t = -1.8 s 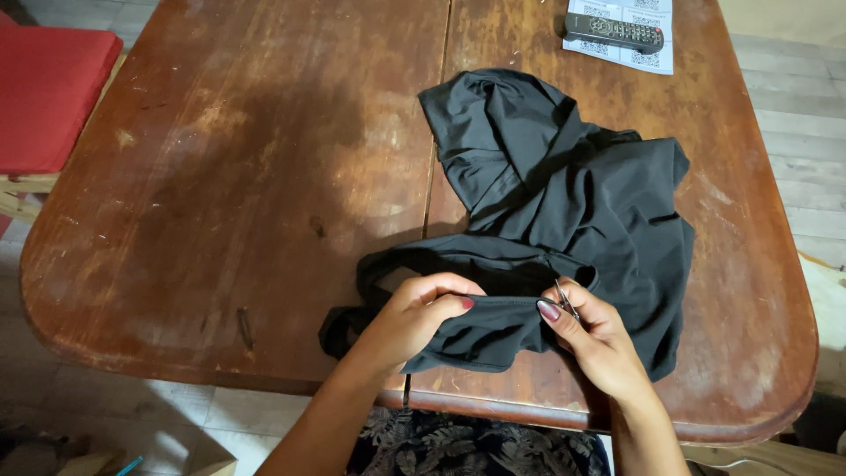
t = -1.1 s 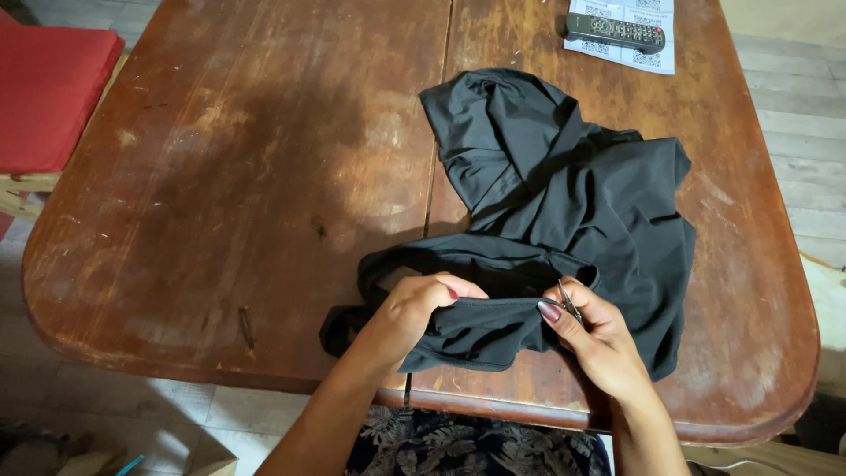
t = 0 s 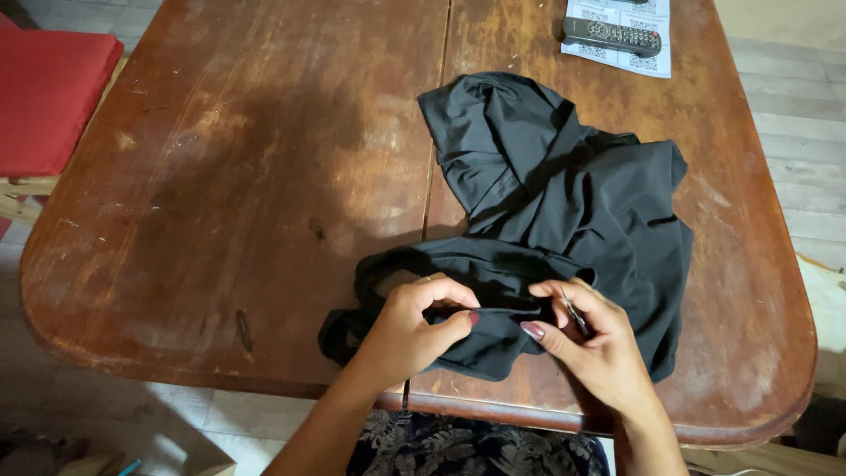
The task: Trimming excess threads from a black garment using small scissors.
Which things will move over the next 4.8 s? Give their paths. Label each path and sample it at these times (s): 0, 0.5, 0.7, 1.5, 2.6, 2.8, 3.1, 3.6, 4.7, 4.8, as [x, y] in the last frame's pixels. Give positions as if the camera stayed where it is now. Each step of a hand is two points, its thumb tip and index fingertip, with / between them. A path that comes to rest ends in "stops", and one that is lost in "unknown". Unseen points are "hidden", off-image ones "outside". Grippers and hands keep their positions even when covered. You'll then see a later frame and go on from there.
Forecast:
small thread scissors: [575, 316] [540, 332] [532, 312] [527, 381] [520, 369] [520, 369] [520, 367] [522, 367] [522, 349] [522, 349]
left hand: [471, 314]/[478, 315] [454, 329]/[459, 323] [454, 342]/[456, 337] [483, 325]/[493, 337] [496, 335]/[505, 355] [496, 335]/[500, 360] [496, 335]/[503, 358] [494, 335]/[499, 351] [496, 338]/[505, 340] [496, 337]/[502, 343]
right hand: [529, 328]/[532, 292] [496, 323]/[503, 312] [496, 314]/[499, 285] [509, 357]/[504, 336] [525, 344]/[498, 386] [528, 345]/[499, 385] [527, 343]/[500, 383] [530, 342]/[501, 383] [513, 359]/[509, 348] [510, 359]/[511, 349]

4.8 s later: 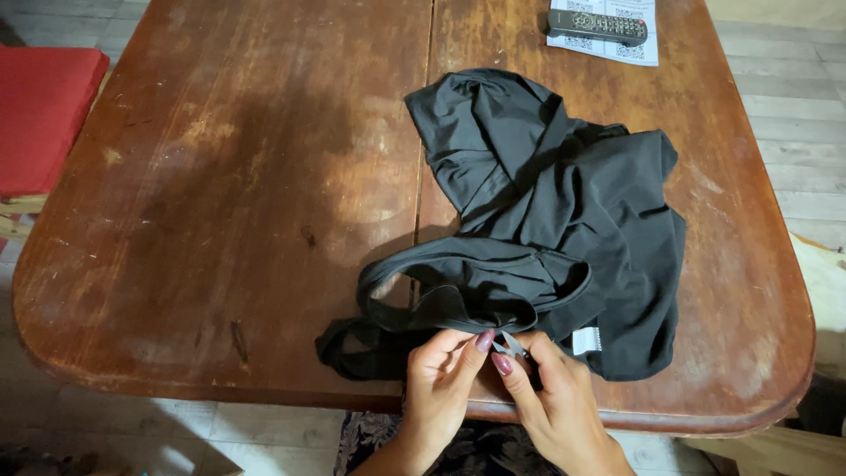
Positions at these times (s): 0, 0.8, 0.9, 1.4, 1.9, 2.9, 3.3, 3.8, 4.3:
small thread scissors: [516, 349] [524, 361] [518, 365] [525, 372] [557, 342] [528, 350] stops
right hand: [504, 360]/[505, 350] [537, 330]/[502, 376] [524, 345]/[491, 370] [517, 332]/[509, 377] [517, 344]/[530, 339] [527, 358]/[523, 385] [524, 355]/[520, 380] stops

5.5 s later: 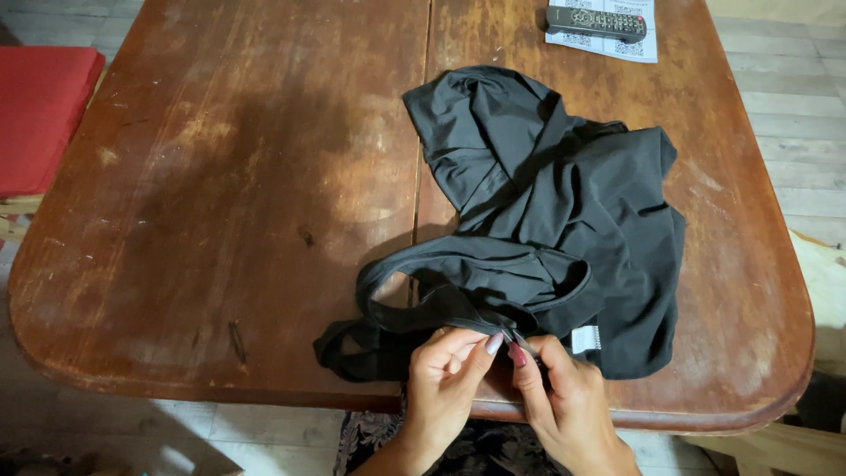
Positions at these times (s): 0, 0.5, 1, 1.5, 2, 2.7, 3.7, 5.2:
small thread scissors: [525, 348] [525, 348] [528, 346] [529, 342] [556, 326] [557, 312] [561, 319] [556, 310]
left hand: [496, 341]/[501, 342] [497, 341]/[500, 340] [494, 340]/[499, 340] [497, 340]/[502, 339] [492, 335]/[471, 343] [476, 320]/[488, 323] [459, 323]/[480, 324] [448, 320]/[462, 320]
right hand: [520, 357]/[517, 360] [520, 360]/[517, 363] [522, 356]/[518, 362] [525, 351]/[521, 357] [523, 330]/[528, 337] [531, 318]/[532, 329] [536, 336]/[520, 305] [529, 319]/[508, 305]

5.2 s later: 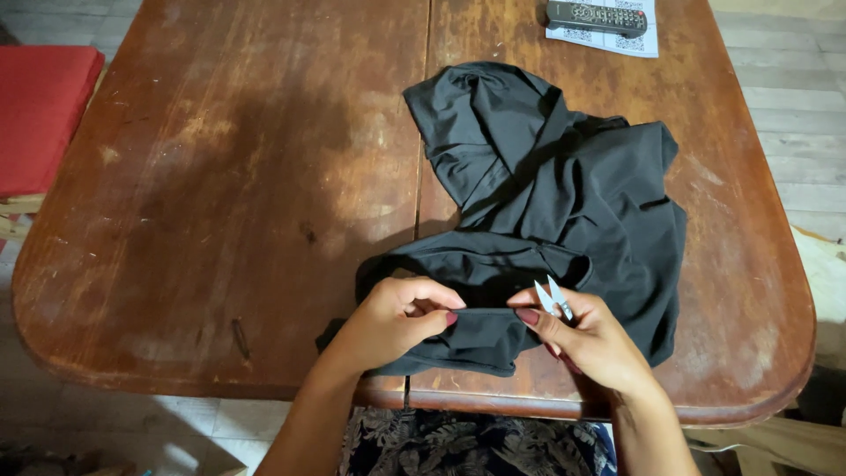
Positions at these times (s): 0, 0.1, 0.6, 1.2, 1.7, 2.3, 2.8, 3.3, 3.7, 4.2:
small thread scissors: [558, 304] [556, 303] [559, 302] [562, 297] [574, 283] [575, 282] [572, 281] [568, 350] [537, 360] [571, 392]
left hand: [451, 315]/[465, 315] [447, 314]/[461, 310] [425, 310]/[439, 290] [427, 298]/[433, 282] [381, 284]/[388, 265] [365, 258]/[366, 237] [370, 260]/[371, 239] [370, 285]/[383, 282] [487, 361]/[467, 353] [463, 356]/[465, 366]
right hand: [531, 314]/[510, 300] [529, 315]/[506, 299] [526, 315]/[525, 315] [530, 308]/[533, 312] [544, 295]/[549, 301] [544, 293]/[548, 301] [542, 293]/[544, 296] [523, 373]/[524, 343] [501, 359]/[518, 340] [522, 365]/[535, 354]

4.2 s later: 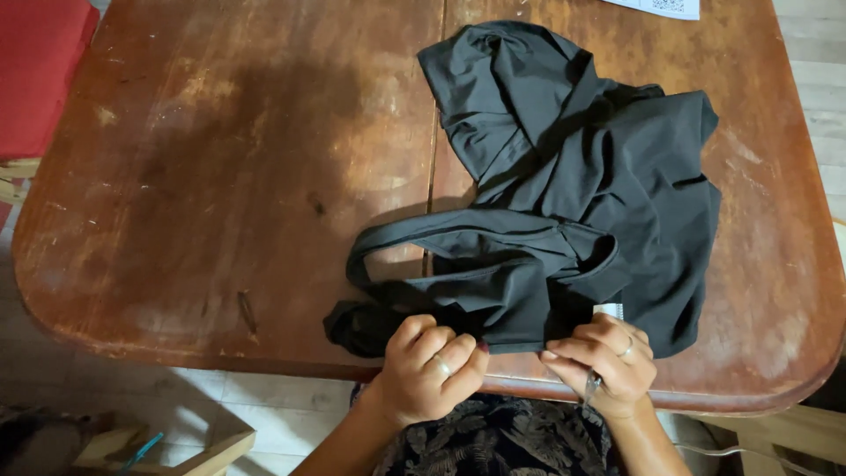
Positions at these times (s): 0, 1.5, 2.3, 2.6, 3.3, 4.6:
black garment: [562, 190] [559, 197] [542, 200] [533, 204] [540, 207] [565, 204]
small thread scissors: [591, 385] [572, 351] [578, 318] [569, 320] [585, 329] [574, 328]
left hand: [477, 344]/[479, 354] [479, 290]/[494, 288] [383, 368]/[391, 324] [386, 334]/[376, 321] [380, 315]/[367, 309] [365, 309]/[368, 305]
right hand: [539, 355]/[554, 343] [524, 343]/[526, 325] [540, 326]/[537, 320] [537, 329]/[538, 321] [543, 336]/[550, 333] [530, 334]/[548, 328]

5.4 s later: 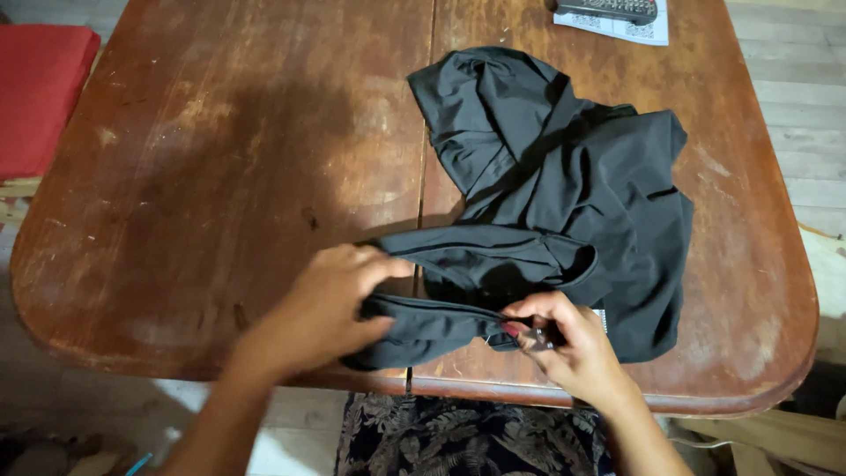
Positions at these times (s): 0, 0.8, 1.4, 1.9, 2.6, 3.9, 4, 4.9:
small thread scissors: [542, 336] [548, 304] [547, 299] [528, 341] [518, 339] [519, 342] [519, 342] [526, 343]
left hand: [392, 324]/[412, 276] [477, 337]/[482, 326] [485, 334]/[489, 324] [485, 324]/[493, 319] [484, 320]/[493, 325] [487, 319]/[482, 338] [486, 320]/[488, 334] [489, 321]/[492, 328]
right hand: [519, 334]/[520, 313] [510, 318]/[524, 304] [504, 320]/[517, 297] [522, 348]/[512, 372] [507, 344]/[504, 365] [505, 346]/[504, 369] [505, 348]/[507, 371] [508, 352]/[509, 363]

